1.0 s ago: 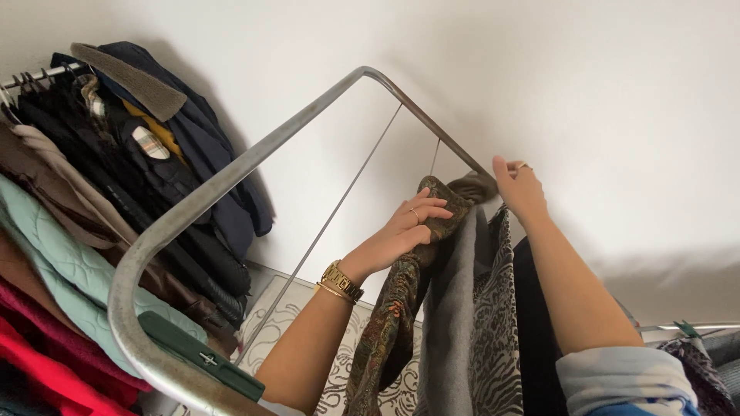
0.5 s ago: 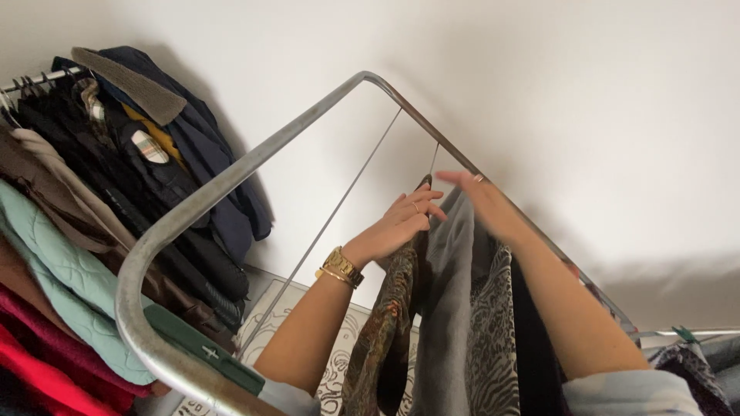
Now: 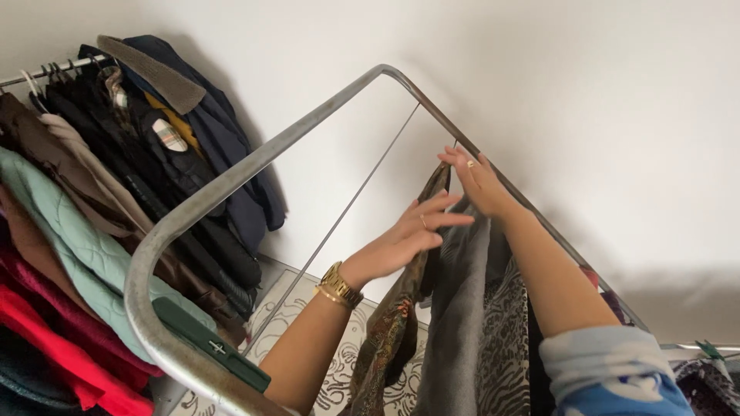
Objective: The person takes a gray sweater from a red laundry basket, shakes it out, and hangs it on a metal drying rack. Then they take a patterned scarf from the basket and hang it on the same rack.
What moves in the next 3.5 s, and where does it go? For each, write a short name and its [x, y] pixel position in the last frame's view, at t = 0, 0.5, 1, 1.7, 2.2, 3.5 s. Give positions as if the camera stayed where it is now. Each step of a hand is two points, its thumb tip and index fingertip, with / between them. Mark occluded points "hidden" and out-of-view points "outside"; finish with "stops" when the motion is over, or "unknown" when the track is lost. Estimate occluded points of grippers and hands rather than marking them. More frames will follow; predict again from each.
left hand: [438, 236]/[471, 221] [439, 248]/[464, 230] [406, 219]/[422, 205] [373, 252]/[390, 241] [355, 321]/[375, 314] outside
right hand: [459, 160]/[438, 154] [452, 150]/[443, 141] [507, 134]/[479, 143] [509, 263]/[504, 254] [591, 405]/[581, 388] outside

